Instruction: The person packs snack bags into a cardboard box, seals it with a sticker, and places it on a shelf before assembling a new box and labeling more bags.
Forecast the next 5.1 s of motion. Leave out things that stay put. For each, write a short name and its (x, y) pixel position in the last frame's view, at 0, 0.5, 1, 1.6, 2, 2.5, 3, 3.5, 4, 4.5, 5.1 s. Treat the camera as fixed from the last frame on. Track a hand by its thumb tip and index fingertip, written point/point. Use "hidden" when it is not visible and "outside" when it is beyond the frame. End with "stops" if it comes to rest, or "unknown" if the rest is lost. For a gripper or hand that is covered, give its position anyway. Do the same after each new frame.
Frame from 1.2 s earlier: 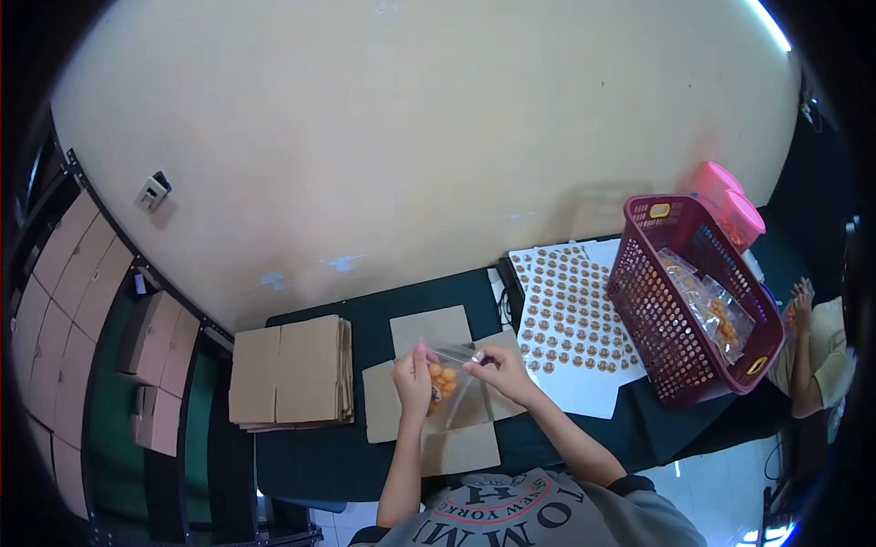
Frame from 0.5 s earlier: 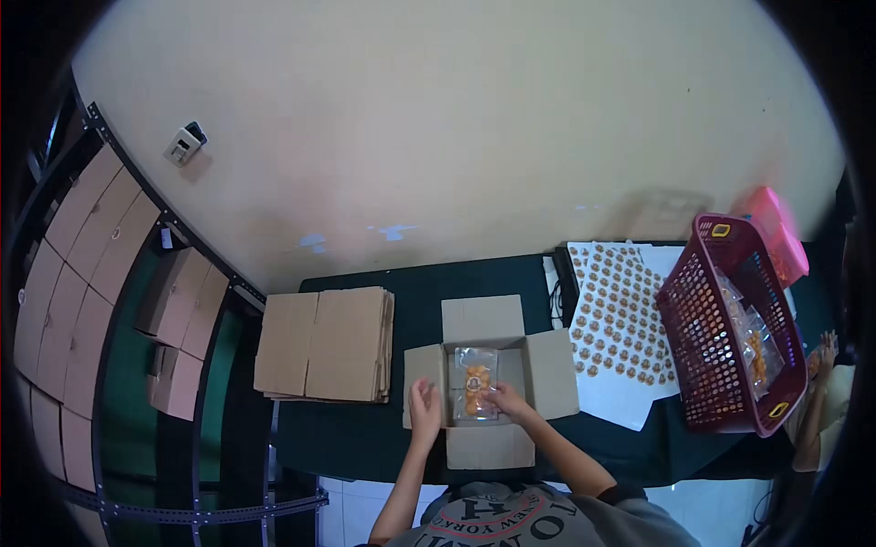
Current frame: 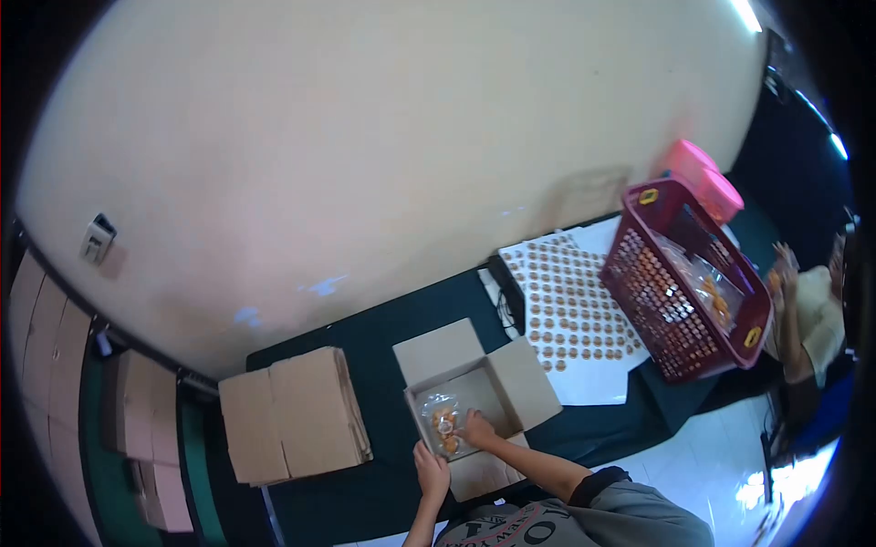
clear bag of orange snack balls: hidden hidden hidden hidden (685, 339) (697, 340) (742, 282) (692, 349) (670, 368) (640, 376) (596, 393)
left hand: (441, 457)/(425, 440) (434, 456)/(419, 439) (524, 407)/(517, 390) (622, 382)/(622, 378) (601, 411)/(599, 407) (594, 418)/(592, 414) (635, 394)/(632, 389) (699, 358)/(690, 349) (668, 365)/(666, 362) (641, 361)/(641, 357) (602, 383)/(593, 376)
right hand: (452, 433)/(469, 417) (498, 443)/(493, 432) (722, 340)/(718, 328) (715, 332)/(712, 330) (709, 363)/(705, 360) (703, 337)/(699, 336) (749, 280)/(746, 275) (711, 359)/(710, 356) (689, 384)/(685, 389) (662, 394)/(656, 399) (630, 407)/(622, 416)

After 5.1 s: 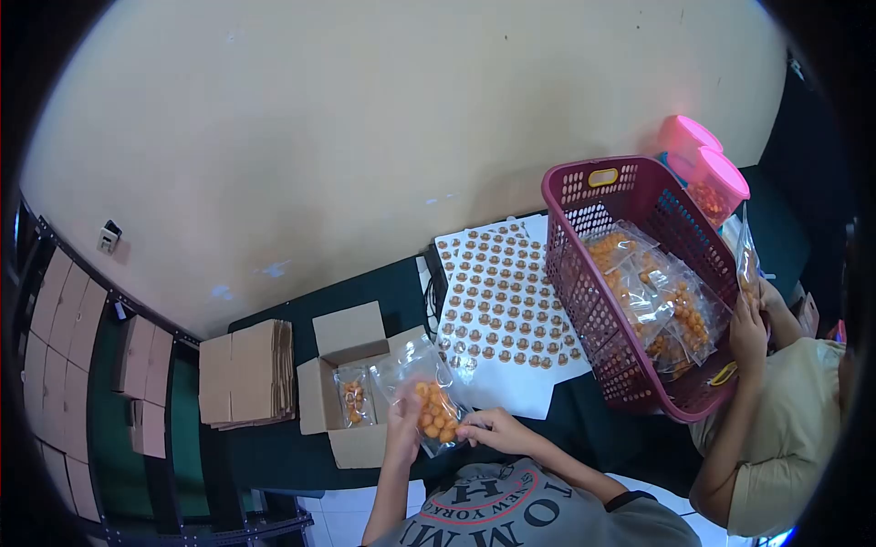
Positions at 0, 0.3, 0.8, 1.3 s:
clear bag of orange snack balls: (430, 403) (415, 413) (368, 429) (354, 416)
left hand: (414, 394)/(418, 385) (416, 418)/(419, 410) (367, 434)/(370, 425) (344, 417)/(348, 407)
right hand: (459, 433)/(459, 438) (442, 432)/(451, 442) (461, 364)/(468, 360) (473, 372)/(478, 360)

